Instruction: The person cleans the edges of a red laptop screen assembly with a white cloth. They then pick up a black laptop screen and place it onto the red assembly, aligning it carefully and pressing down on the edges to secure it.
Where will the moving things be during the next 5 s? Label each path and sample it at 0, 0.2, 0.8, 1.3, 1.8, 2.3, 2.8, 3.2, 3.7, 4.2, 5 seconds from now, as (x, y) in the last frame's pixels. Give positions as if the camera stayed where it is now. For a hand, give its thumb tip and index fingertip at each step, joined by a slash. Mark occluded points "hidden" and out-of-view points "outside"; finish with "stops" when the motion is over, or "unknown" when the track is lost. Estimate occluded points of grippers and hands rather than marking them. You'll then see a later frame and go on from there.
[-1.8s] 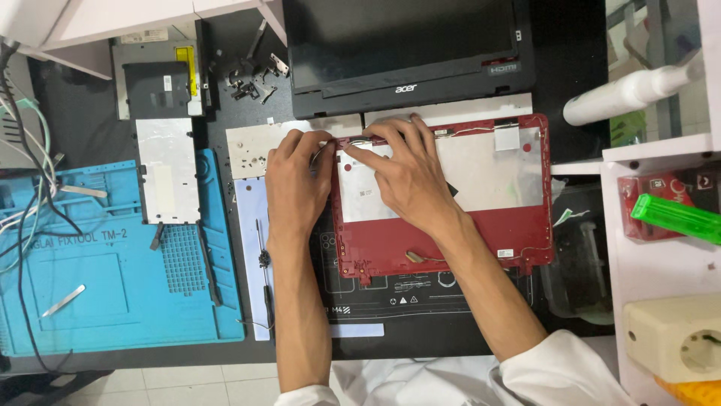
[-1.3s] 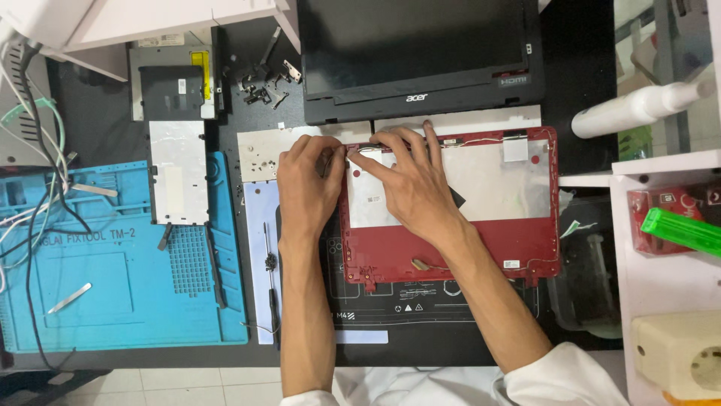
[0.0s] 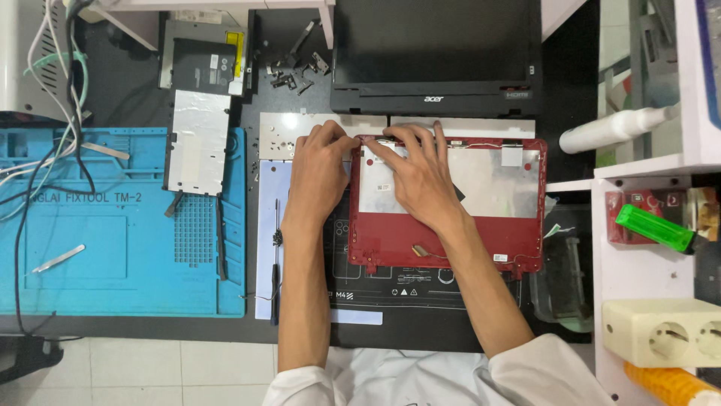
thin white antenna cable: (266, 298) (263, 300) (264, 201) (275, 205) (264, 209) (261, 206) (271, 201) stops
left hand: (340, 158)/(357, 144) (336, 159)/(353, 141) (351, 147)/(353, 144) (348, 163)/(362, 147) (345, 163)/(353, 152) (340, 162)/(349, 153) (344, 160)/(355, 148) stops
right hand: (401, 164)/(367, 141) (402, 166)/(366, 136) (400, 158)/(367, 141) (396, 156)/(368, 139) (390, 158)/(359, 148) (394, 159)/(356, 145) (390, 156)/(361, 141) stops

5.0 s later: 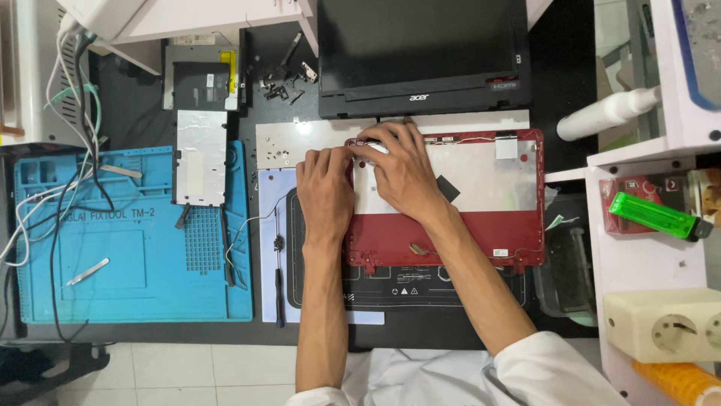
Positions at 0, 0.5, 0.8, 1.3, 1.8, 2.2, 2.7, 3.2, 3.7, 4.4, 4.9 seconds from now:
thin white antenna cable: (272, 212) (279, 213) (274, 217) (274, 216) (282, 217) (278, 216) (279, 221) (280, 224) (277, 222) (273, 229) (276, 246)
left hand: (343, 164)/(348, 156) (343, 167)/(341, 149) (341, 172)/(334, 152) (344, 172)/(343, 161) (349, 171)/(351, 165) (350, 173)/(351, 165) (346, 179)/(339, 167) (344, 182)/(344, 175) (340, 188)/(343, 180) (343, 194)/(338, 186) (336, 203)/(346, 194)
right hand: (378, 161)/(353, 149) (380, 163)/(352, 153) (382, 165)/(353, 157) (380, 164)/(353, 158) (382, 166)/(355, 157) (383, 164)/(355, 155) (379, 164)/(354, 159) (382, 165)/(355, 162) (370, 171)/(352, 162) (354, 176)/(354, 164) (354, 176)/(356, 162)

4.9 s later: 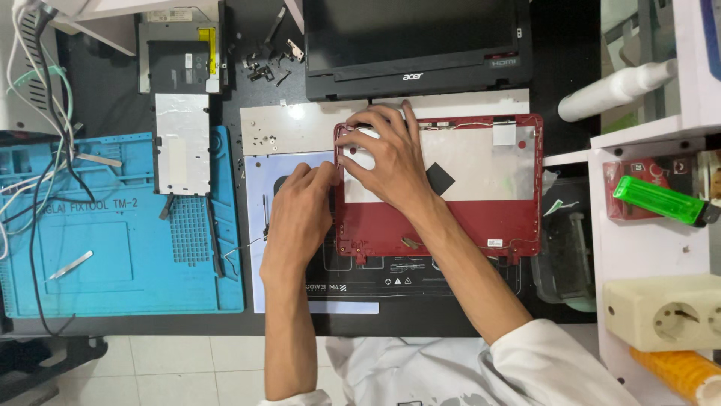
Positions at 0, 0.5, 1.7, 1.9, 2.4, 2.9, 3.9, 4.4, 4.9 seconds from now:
thin white antenna cable: (259, 239) (278, 235) (292, 252) (297, 258) (338, 192) (340, 200) (342, 207) (343, 216) (342, 224)
left hand: (322, 191)/(332, 181) (328, 193)/(335, 176) (343, 195)/(348, 194) (347, 201)/(346, 204) (334, 202)/(327, 211) (334, 212)/(335, 207) (335, 221)/(339, 216) (332, 228)/(336, 223) (333, 242)/(337, 235)
right hand: (341, 162)/(343, 147) (336, 174)/(340, 150) (336, 177)/(340, 153) (336, 179)/(341, 155) (338, 179)/(342, 154) (339, 187)/(341, 154) (339, 194)/(340, 151) (341, 201)/(342, 151) (342, 205)/(343, 153)

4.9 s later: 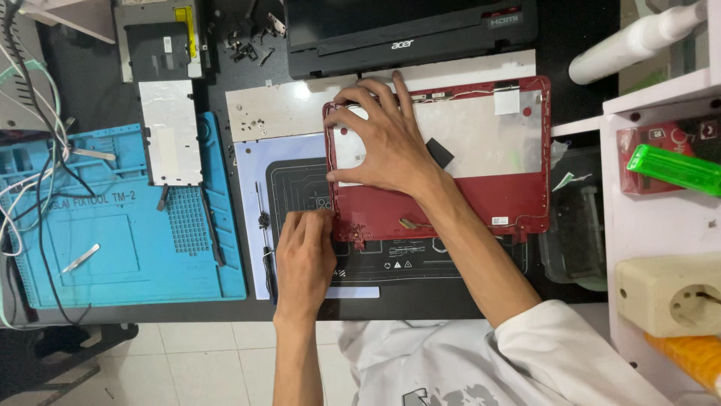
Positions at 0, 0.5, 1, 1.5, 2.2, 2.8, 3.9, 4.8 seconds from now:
thin white antenna cable: (333, 205) (334, 208) (334, 209) (339, 212) (338, 216) (336, 222) (337, 228) (338, 221)
left hand: (326, 225)/(328, 218) (328, 225)/(329, 219) (330, 232)/(331, 211) (326, 251)/(336, 216) (331, 252)/(334, 222) (331, 248)/(333, 227) (342, 241)/(335, 225) (330, 244)/(335, 226)
right hand: (334, 186)/(330, 130) (337, 192)/(327, 126) (338, 196)/(328, 126) (339, 194)/(331, 122) (363, 210)/(340, 198) (366, 210)/(336, 197) (336, 216)/(338, 197) (337, 214)/(337, 194)

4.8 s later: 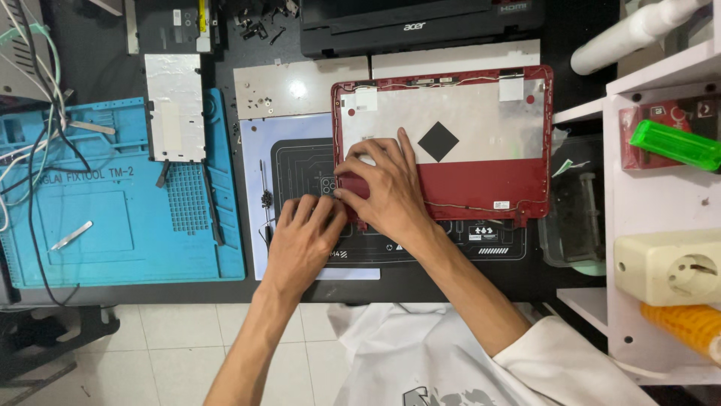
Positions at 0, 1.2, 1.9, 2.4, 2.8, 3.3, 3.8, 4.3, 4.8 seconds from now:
thin white antenna cable: (339, 203) (341, 212) (338, 216) (334, 216) (331, 214) (333, 215) (334, 220) (335, 216) (348, 202)
left hand: (331, 226)/(337, 208) (333, 228)/(337, 213) (328, 225)/(329, 220) (326, 228)/(328, 220) (328, 230)/(326, 222) (330, 228)/(327, 220) (331, 231)/(330, 223) (323, 245)/(332, 216) (345, 205)/(344, 199)
right hand: (339, 196)/(340, 175) (341, 202)/(339, 177) (346, 206)/(337, 177) (353, 198)/(341, 176) (352, 209)/(345, 199) (353, 220)/(338, 212) (361, 210)/(351, 206) (363, 209)/(354, 206) (361, 212)/(356, 196)

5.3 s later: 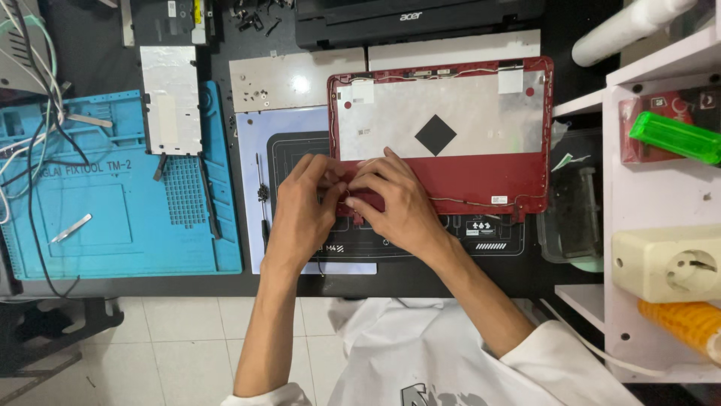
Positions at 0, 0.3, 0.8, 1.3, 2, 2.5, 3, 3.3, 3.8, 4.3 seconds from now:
thin white antenna cable: (344, 189) (333, 199) (361, 177) (367, 176) (375, 181) (375, 187) (378, 201) (381, 202) (380, 199) (382, 211)
left hand: (342, 183)/(342, 169) (309, 181)/(318, 169) (321, 233)/(333, 203) (329, 241)/(340, 204) (333, 241)/(343, 204) (335, 231)/(343, 197) (328, 228)/(346, 198) (333, 236)/(349, 199) stops
right hand: (350, 202)/(352, 189) (352, 198)/(355, 189) (350, 197)/(354, 190) (356, 196)/(357, 188) (364, 200)/(365, 194) (359, 202)/(363, 198) (363, 208)/(367, 207) (366, 202)/(371, 202) (363, 195)/(365, 193) (369, 209)/(374, 208)

